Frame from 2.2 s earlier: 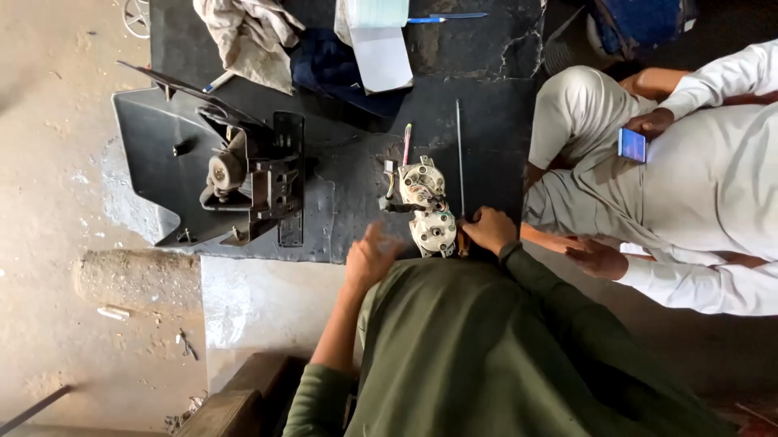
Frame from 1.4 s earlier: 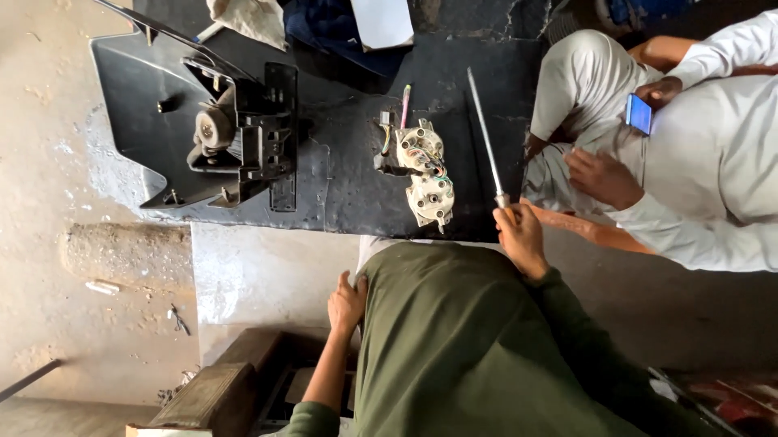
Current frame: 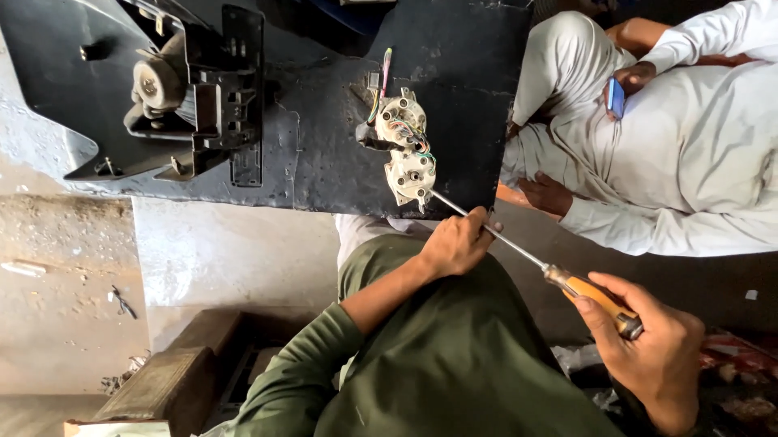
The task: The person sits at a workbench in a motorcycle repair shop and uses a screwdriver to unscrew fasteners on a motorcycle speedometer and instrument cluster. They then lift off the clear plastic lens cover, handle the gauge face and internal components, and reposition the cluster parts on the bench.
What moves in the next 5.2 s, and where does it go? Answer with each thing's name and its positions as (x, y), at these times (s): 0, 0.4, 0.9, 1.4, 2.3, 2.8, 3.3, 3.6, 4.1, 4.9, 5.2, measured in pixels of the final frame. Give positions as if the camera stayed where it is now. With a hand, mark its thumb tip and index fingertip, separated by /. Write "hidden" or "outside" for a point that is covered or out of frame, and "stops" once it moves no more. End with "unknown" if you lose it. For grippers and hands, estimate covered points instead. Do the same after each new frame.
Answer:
long screwdriver with orange handle: (540, 263) (520, 257) (504, 247) (502, 241) (569, 245) (606, 225) (564, 215) (555, 217) (552, 218) (540, 163) (446, 128)
white twin-gauge instrument cluster: (406, 149) (406, 149) (406, 149) (406, 149) (406, 149) (403, 145) (382, 171) (384, 177) (387, 175) (397, 191) (385, 209)
left hand: (494, 232)/(486, 225) (487, 217)/(476, 218) (478, 214)/(467, 219) (475, 210)/(465, 212) (418, 205)/(410, 194) (417, 112)/(378, 79) (357, 148)/(337, 143) (348, 170)/(334, 167) (353, 169)/(337, 165) (374, 182)/(374, 142) (394, 192)/(421, 161)
right hand: (580, 295)/(598, 273) (549, 288)/(569, 266) (534, 277)/(552, 257) (529, 269)/(546, 246) (633, 252)/(635, 247) (675, 254)/(667, 249) (614, 233)/(618, 228) (603, 225)/(611, 222) (606, 230)/(609, 228) (490, 223)/(506, 234) (421, 195)/(442, 191)

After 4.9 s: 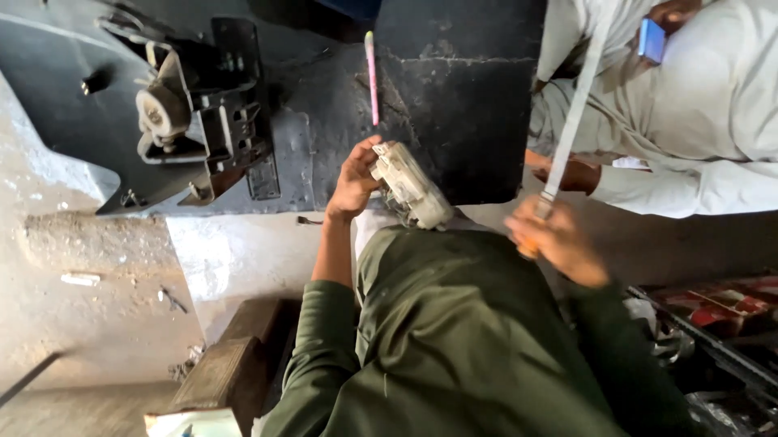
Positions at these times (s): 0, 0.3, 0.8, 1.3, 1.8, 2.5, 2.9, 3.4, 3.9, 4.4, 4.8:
long screwdriver with orange handle: (563, 152) (456, 121) (453, 124) (472, 109) (470, 96) (539, 117) (532, 102) (487, 121) (554, 271) (509, 255) (513, 251)
white twin-gauge instrument cluster: (410, 186) (399, 210) (404, 211) (399, 197) (400, 187) (442, 186) (430, 182) (404, 172) (409, 176) stops
left hand: (385, 182)/(380, 139) (408, 194)/(432, 157) (413, 182)/(423, 160) (336, 205)/(344, 204) (382, 226)/(337, 196) (411, 233)/(361, 180) (406, 232)/(365, 182) (390, 217)/(349, 183) (394, 221)/(359, 171) stops
right hand: (511, 220)/(530, 230) (436, 195)/(458, 189) (438, 190)/(456, 185) (446, 177)/(464, 170) (448, 142)/(457, 156) (515, 156)/(500, 160) (500, 148)/(493, 157) (504, 181)/(509, 179) (595, 300)/(595, 279) (552, 282)/(548, 268) (556, 280)/(554, 264)

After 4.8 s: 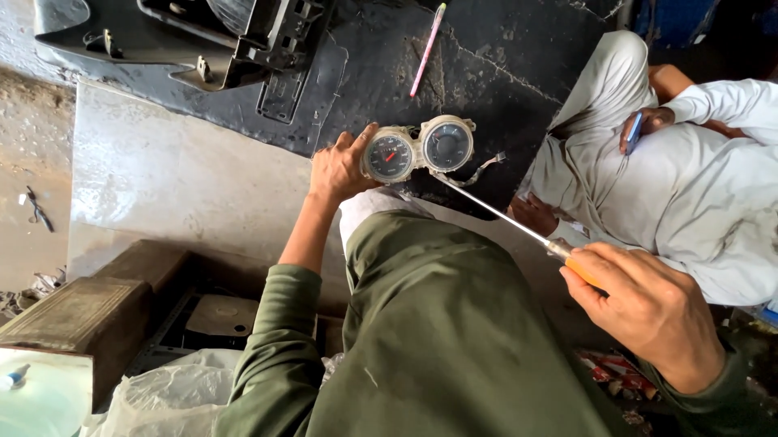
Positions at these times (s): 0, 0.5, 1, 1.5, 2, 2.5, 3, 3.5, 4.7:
long screwdriver with orange handle: (539, 237) (538, 237) (498, 244) (495, 245) (498, 243) (512, 246) (521, 259) (528, 258) (499, 239)
left hand: (385, 187)/(373, 122) (383, 188)/(372, 122) (385, 181)/(375, 121) (385, 184)/(375, 126) (373, 182)/(366, 120) (375, 183)/(365, 115) (373, 187)/(367, 117) (373, 185)/(364, 116) (361, 166)/(366, 98)
right hand: (571, 273)/(579, 256) (571, 272)/(578, 257) (513, 288)/(530, 262) (513, 301)/(528, 272) (518, 306)/(549, 253) (535, 307)/(533, 253) (537, 306)/(523, 267) (523, 315)/(529, 261) (515, 265)/(534, 227)

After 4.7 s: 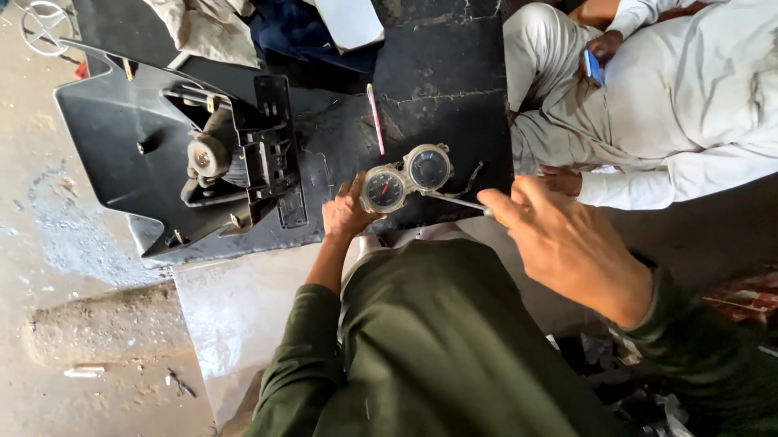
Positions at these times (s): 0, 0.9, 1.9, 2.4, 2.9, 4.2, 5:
long screwdriver with orange handle: (477, 208) (457, 206) (456, 206) (464, 217) (522, 187) (539, 138) (434, 140)
left hand: (383, 218)/(361, 170) (391, 216)/(371, 193) (417, 198)/(407, 194) (415, 206)/(410, 202) (414, 203)/(411, 203) (417, 179)/(400, 165) (425, 193)/(410, 166)
right hand: (498, 218)/(493, 187) (498, 233)/(476, 197) (500, 244)/(461, 199) (504, 247)/(475, 212) (576, 200)/(559, 178) (579, 145)/(589, 119) (461, 171)/(458, 139)

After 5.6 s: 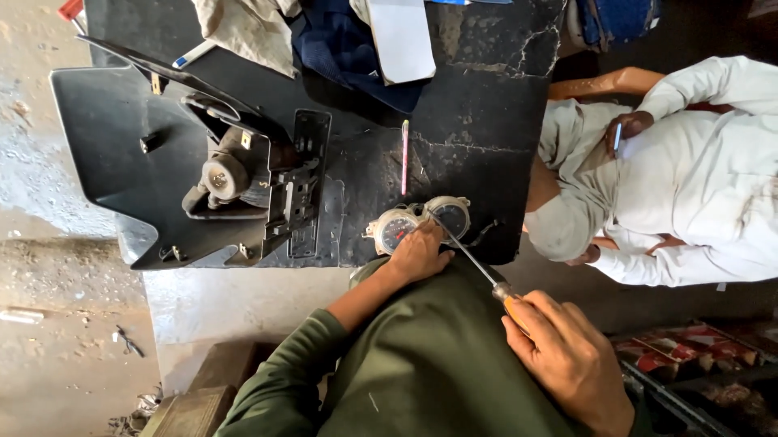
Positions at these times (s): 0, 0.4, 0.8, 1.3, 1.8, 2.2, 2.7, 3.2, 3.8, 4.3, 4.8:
long screwdriver with orange handle: (487, 277) (489, 274) (493, 269) (485, 265) (485, 272) (484, 261) (488, 263) (489, 252) (477, 253) (476, 246) (478, 253)
left hand: (451, 255)/(441, 235) (451, 255)/(441, 233) (450, 255)/(441, 233) (449, 255)/(439, 226) (444, 262)/(435, 231) (443, 261)/(436, 234) (441, 259)/(434, 232) (441, 264)/(438, 232) (440, 267)/(439, 231) stops
right hand: (507, 322)/(510, 295) (508, 320)/(512, 291) (512, 308)/(530, 291) (499, 303)/(506, 287) (506, 310)/(507, 278) (494, 312)/(492, 261) (500, 300)/(502, 251) (509, 291)/(509, 242) (500, 303)/(482, 257) (487, 299)/(490, 248) (507, 294)/(498, 257)

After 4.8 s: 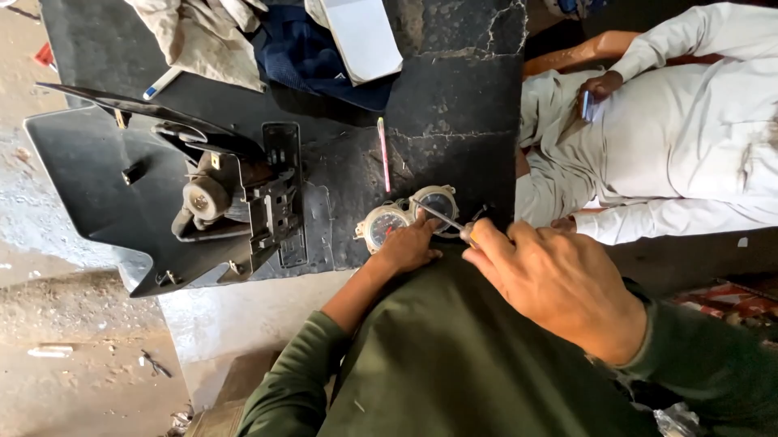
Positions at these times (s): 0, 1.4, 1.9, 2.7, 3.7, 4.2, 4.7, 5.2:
long screwdriver with orange handle: (461, 227) (466, 220) (518, 215) (570, 234) (606, 225) (616, 212) (527, 260) (465, 259)
pink pen: (384, 154) (384, 154) (384, 154) (384, 154) (375, 129) (328, 124) (314, 164) (314, 164)
left hand: (438, 256)/(436, 216) (409, 201)/(410, 189) (409, 194)/(412, 191) (406, 203)/(405, 193) (379, 165)/(378, 160) (352, 151)/(336, 145) (462, 251)/(435, 210) (441, 260)/(417, 208)
right hand: (494, 264)/(481, 228) (512, 257)/(477, 227) (547, 256)/(547, 223) (604, 264)/(616, 238) (635, 247)/(644, 224) (652, 232)/(661, 207) (558, 291)/(559, 271) (495, 295)/(497, 272)

